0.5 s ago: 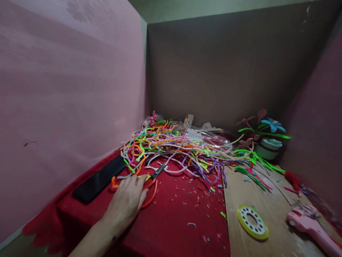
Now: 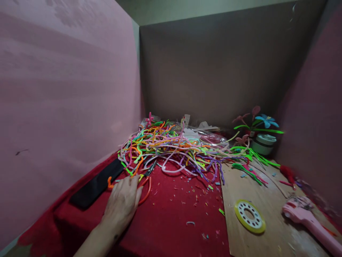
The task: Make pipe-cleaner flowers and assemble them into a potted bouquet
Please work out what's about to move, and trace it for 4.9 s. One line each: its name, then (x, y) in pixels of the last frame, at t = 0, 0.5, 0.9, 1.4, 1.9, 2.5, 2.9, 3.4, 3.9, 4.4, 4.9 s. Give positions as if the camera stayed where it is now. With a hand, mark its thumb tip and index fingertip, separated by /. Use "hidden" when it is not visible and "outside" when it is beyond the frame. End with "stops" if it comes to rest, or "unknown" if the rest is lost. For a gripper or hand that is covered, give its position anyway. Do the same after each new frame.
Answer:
left hand: (140, 187)/(140, 180) (160, 163)/(162, 162) (172, 149)/(174, 149) (174, 158)/(175, 161) (183, 169)/(181, 172) (172, 161)/(172, 164) (169, 159)/(169, 160) (179, 167)/(178, 170) (183, 176)/(184, 177) (167, 163)/(168, 166) (173, 151)/(173, 149)

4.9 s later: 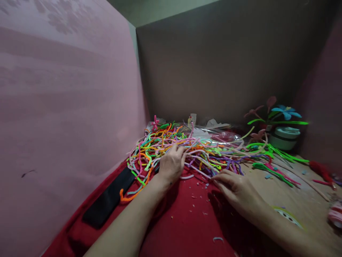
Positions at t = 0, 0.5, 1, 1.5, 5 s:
pink pipe cleaners: hidden (193, 137) (189, 141) (246, 134) hidden
left hand: (186, 155)/(184, 152) (187, 164)/(185, 155) (181, 161)/(184, 152) (186, 162)/(184, 152) unknown
right hand: (216, 181)/(210, 185) (197, 138)/(196, 140) (189, 137)/(189, 141) (257, 123)/(259, 126) unknown

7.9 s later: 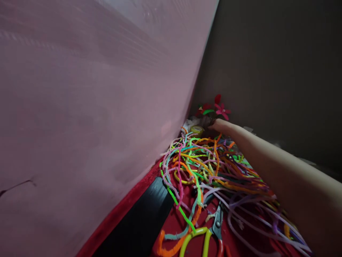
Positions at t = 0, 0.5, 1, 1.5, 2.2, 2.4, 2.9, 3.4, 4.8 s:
right hand: (206, 123)/(206, 123) (226, 127)/(226, 130) unknown

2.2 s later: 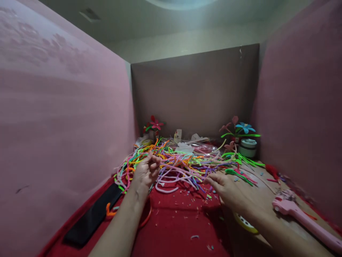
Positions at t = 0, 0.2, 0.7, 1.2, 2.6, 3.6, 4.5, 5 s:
pink pipe cleaners: (179, 170) (179, 171) (185, 166) (184, 169) (199, 185) (207, 182) (213, 187) (219, 184)
left hand: (153, 152)/(154, 159) (150, 152)/(150, 159) (163, 155)/(164, 153) (174, 161)/(176, 162) (186, 171)/(188, 174) (169, 157)/(170, 158) (204, 181)/(204, 181) (167, 163)/(170, 165)
right hand: (208, 179)/(209, 188) (207, 183)/(208, 192) (212, 181)/(216, 191) (214, 185)/(213, 195) (198, 184)/(191, 186) (206, 173)/(203, 180) (210, 171)/(209, 172) (221, 161)/(223, 174)

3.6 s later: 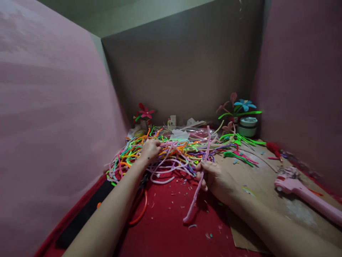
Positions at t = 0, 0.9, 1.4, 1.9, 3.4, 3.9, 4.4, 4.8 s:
pink pipe cleaners: (203, 171) (210, 176) (217, 171) (216, 173) (214, 180) (213, 179) (212, 178) (214, 171)
pink pipe cleaner: hidden hidden hidden hidden (131, 142) (124, 136) (119, 118) (210, 169)
left hand: (163, 147)/(163, 148) (200, 169)/(200, 168) (160, 155)/(163, 156) (159, 145)/(160, 147) (139, 146)/(139, 144) (129, 134)/(129, 135) (122, 119)/(125, 120) (210, 177)/(209, 172)
right hand: (201, 162)/(199, 169) (205, 159)/(205, 159) (218, 147)/(221, 161) (211, 152)/(216, 163) (210, 155)/(205, 157) (210, 156)/(202, 159) (207, 157)/(201, 159) (206, 157)/(205, 159)

